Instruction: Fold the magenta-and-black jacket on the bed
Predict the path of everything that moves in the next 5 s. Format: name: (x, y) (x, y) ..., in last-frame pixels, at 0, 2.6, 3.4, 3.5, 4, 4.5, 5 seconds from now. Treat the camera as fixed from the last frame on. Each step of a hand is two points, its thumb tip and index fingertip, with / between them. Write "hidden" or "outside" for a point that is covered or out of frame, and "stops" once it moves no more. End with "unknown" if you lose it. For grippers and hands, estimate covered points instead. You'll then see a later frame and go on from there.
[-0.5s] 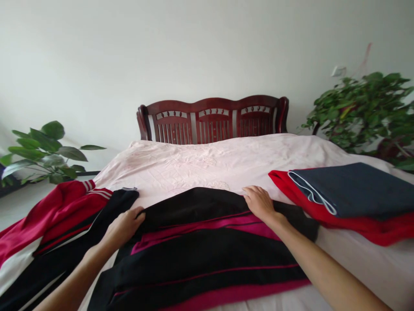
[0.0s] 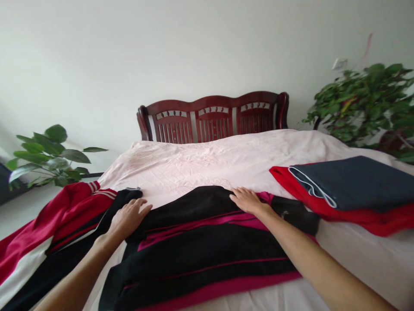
magenta-and-black jacket: (208, 244) (208, 244) (208, 244) (208, 244) (214, 281) (237, 279) (247, 284)
right hand: (229, 196)/(228, 188) (332, 263)/(333, 240) (212, 247)/(208, 230) (178, 246)/(180, 222) (145, 273)/(152, 244) (195, 244)/(168, 238) (227, 230)/(221, 223)

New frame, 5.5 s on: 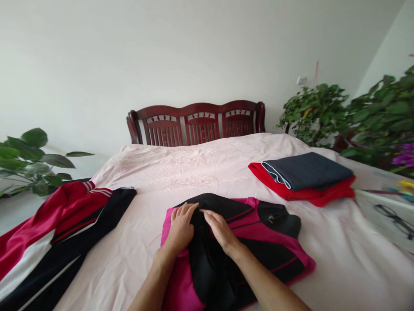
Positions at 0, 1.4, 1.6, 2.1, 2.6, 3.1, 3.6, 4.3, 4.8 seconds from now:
magenta-and-black jacket: (226, 257) (223, 253) (223, 253) (226, 253) (228, 250) (216, 256) (198, 268) (220, 244) (220, 243)
left hand: (187, 227)/(199, 206) (163, 213)/(170, 213) (178, 215)/(186, 212) (193, 217)/(198, 206) (157, 231)/(151, 225) (155, 249)/(152, 249) (165, 229)/(158, 217) (217, 243)/(213, 221) (225, 255)/(226, 231)
right hand: (204, 212)/(198, 211) (207, 228)/(205, 228) (205, 213)/(202, 206) (209, 216)/(205, 202) (169, 280)/(177, 242) (166, 258)/(174, 231) (176, 219)/(159, 237) (233, 231)/(224, 215) (229, 230)/(232, 212)

